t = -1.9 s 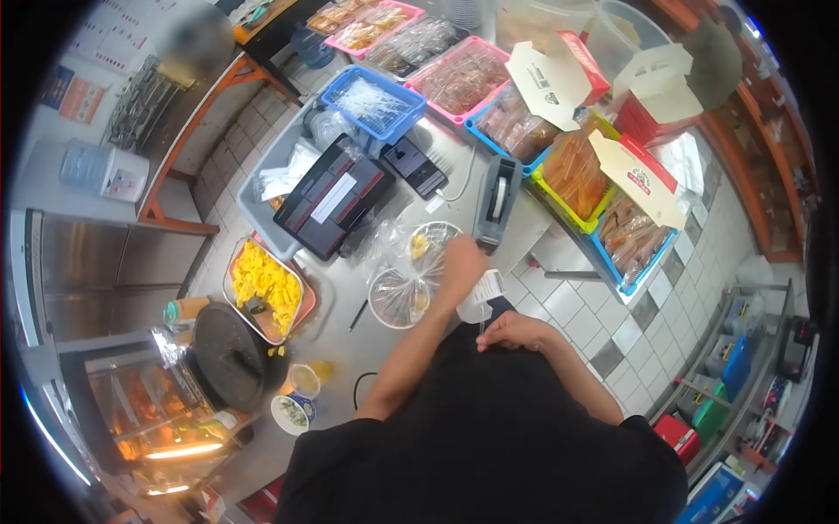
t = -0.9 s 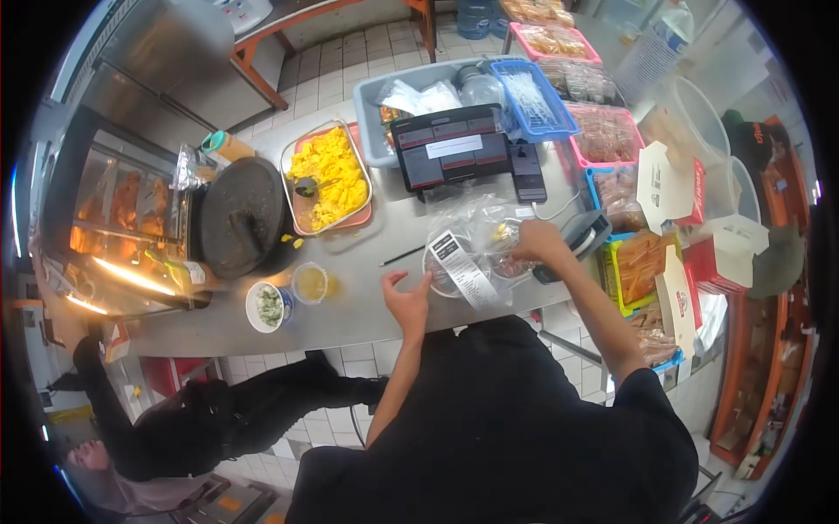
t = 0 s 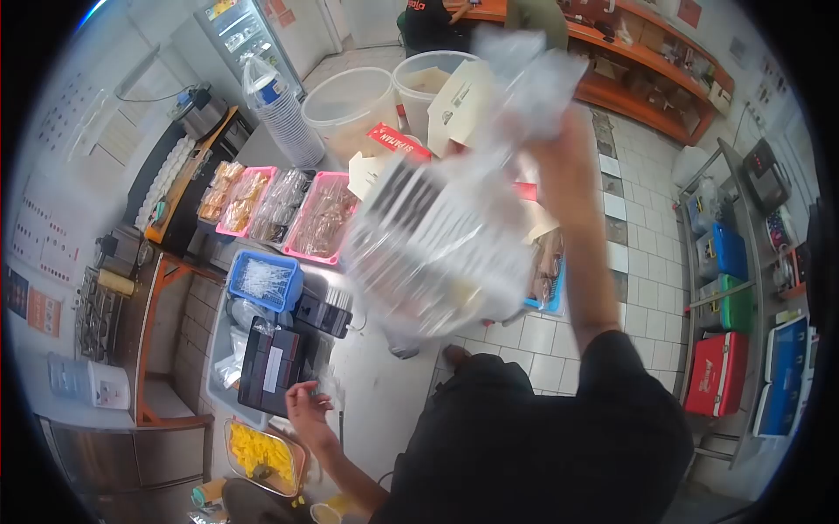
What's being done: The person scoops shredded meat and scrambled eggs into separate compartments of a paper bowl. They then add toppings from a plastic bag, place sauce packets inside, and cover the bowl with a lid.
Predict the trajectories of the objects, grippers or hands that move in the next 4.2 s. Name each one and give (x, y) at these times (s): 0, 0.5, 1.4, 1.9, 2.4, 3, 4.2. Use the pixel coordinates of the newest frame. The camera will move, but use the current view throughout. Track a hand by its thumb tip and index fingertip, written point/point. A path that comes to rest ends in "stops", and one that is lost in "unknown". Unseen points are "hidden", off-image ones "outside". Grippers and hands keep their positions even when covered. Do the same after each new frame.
clear plastic bag of food bowls: (439, 238) (555, 144) (524, 214) (524, 214) hidden hidden hidden
left hand: (299, 390)/(303, 385) (339, 363)/(344, 360) (346, 496)/(352, 498) outside outside outside outside
right hand: (500, 131)/(488, 107) (568, 106)/(566, 104) (334, 360)/(318, 354) (317, 413)/(311, 398) outside outside outside

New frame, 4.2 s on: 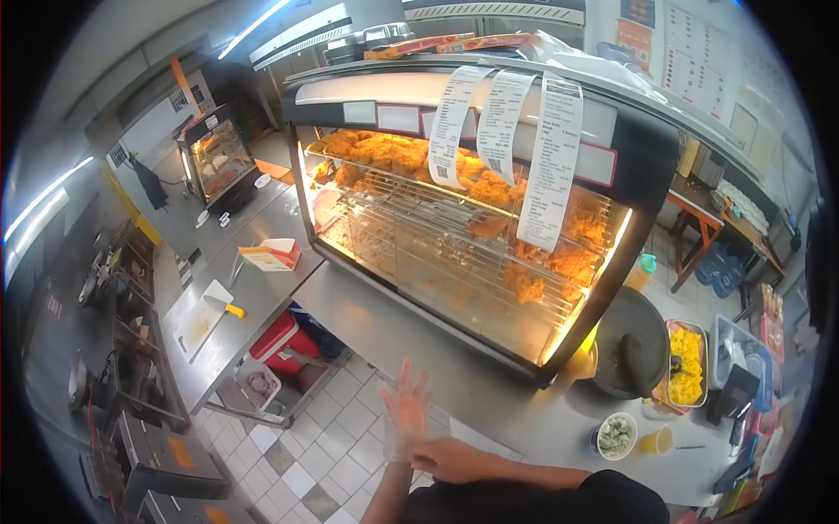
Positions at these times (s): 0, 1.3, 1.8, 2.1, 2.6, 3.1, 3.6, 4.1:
left hand: (384, 388)/(402, 363) (311, 501)/(311, 499) (248, 486)/(253, 485) (227, 510)/(230, 508) (182, 451)/(185, 454) (145, 363)/(148, 364) (138, 358)/(139, 359) (158, 268)/(160, 266)
right hand: (414, 466)/(418, 461) (134, 474)/(102, 422) (96, 403)/(84, 384) (124, 395)/(120, 390) (165, 357)/(166, 350) (177, 349)/(178, 348) (181, 349)/(183, 348) (169, 295)/(170, 299)

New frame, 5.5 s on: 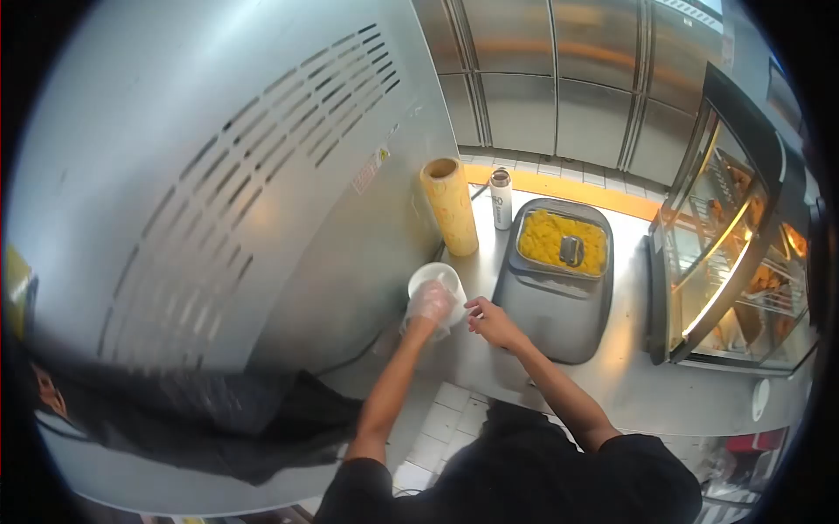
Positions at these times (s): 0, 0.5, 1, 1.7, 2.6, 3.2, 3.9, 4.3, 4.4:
white divided paper bowl: (434, 287) (440, 277) (436, 283) (608, 317) (713, 400) (702, 405) stops
black serving spoon: hidden hidden hidden (763, 362) (773, 333) (759, 330) (759, 332) stops
left hand: (448, 297)/(441, 299) (455, 303)/(449, 304) (448, 294)/(444, 297) (593, 357)/(596, 351) (733, 384)/(733, 377) (752, 337)/(748, 324) (752, 337)/(748, 323) (745, 341)/(735, 328) (745, 341)/(738, 330)
right hand: (469, 319)/(468, 309) (454, 298)/(462, 297) (450, 291)/(455, 294) (648, 344)/(646, 340) (758, 327)/(759, 319) (753, 334)/(748, 327) (752, 342)/(752, 339) stops

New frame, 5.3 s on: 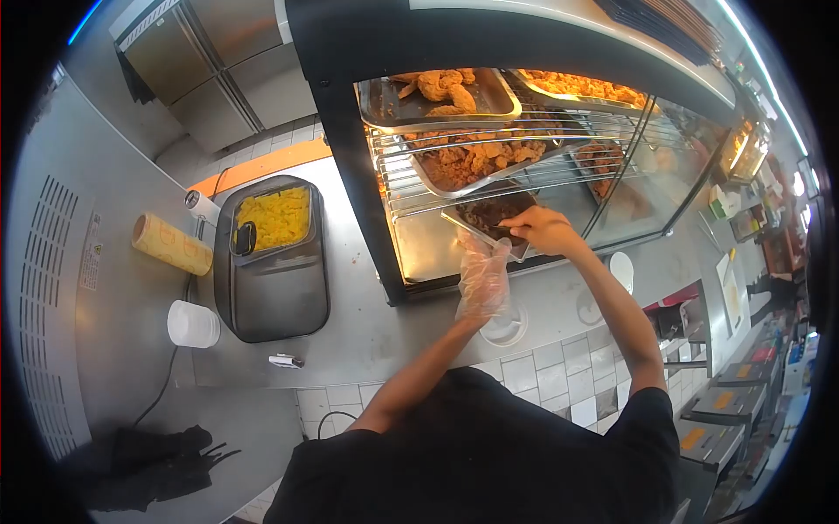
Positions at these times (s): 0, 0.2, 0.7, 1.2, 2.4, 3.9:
black serving spoon: (506, 228) (506, 224) (526, 221) (552, 266) (541, 301) (526, 224)
left hand: (508, 245)/(493, 228) (507, 245)/(491, 229) (499, 251)/(486, 232) (485, 328)/(475, 319) (481, 310)/(471, 313) (490, 251)/(480, 261)
right hand: (515, 230)/(505, 224) (517, 229)/(509, 224) (539, 229)/(529, 223) (566, 284)/(557, 267) (562, 323)/(551, 306) (539, 234)/(530, 224)

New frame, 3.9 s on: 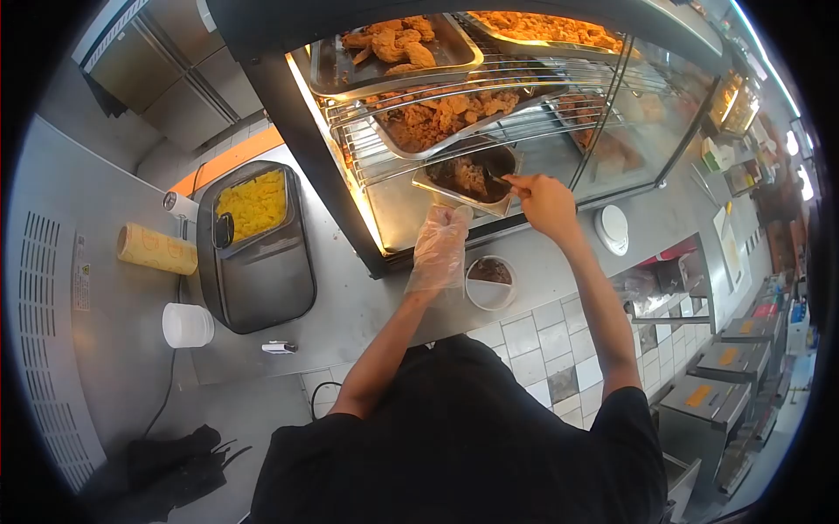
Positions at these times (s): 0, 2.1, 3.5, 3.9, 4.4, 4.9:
black serving spoon: (502, 179) (491, 181) (520, 268) (515, 271) (515, 285) (539, 217)
left hand: (467, 211)/(459, 223) (453, 216)/(450, 204) (471, 285)/(460, 274) (468, 285)/(460, 274) (468, 287)/(465, 274) (463, 275)/(457, 267)
right hand: (520, 190)/(509, 180) (496, 191)/(490, 182) (541, 285)/(527, 269) (533, 287)/(520, 273) (529, 296)/(515, 282) (555, 243)/(548, 223)

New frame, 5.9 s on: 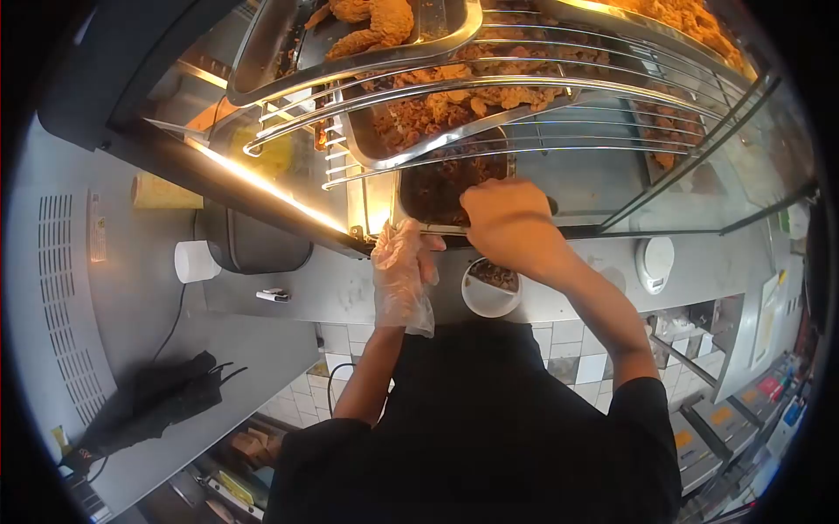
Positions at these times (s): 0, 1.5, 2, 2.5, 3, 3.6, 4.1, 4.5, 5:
black serving spoon: hidden (464, 193) (463, 199) (466, 205) (494, 216) (543, 236) stops
piece of cooked meat: hidden hidden hidden hidden hidden (424, 205) (430, 214) (440, 218) (409, 220)
left hand: (409, 218)/(430, 243) (412, 231)/(419, 245) (412, 235)/(418, 244) (394, 214)/(395, 198) (417, 195)/(403, 193) (401, 220)/(397, 215) (406, 211)/(410, 215) (404, 208)/(403, 208) (384, 214)/(385, 218)
right hand: (485, 222)/(484, 211) (505, 208)/(489, 189) (483, 208)/(472, 192) (499, 213)/(488, 201) (506, 238)/(495, 217) (545, 320)/(533, 328) (506, 299)/(495, 300) (465, 244)/(467, 200) (438, 233)/(441, 216)

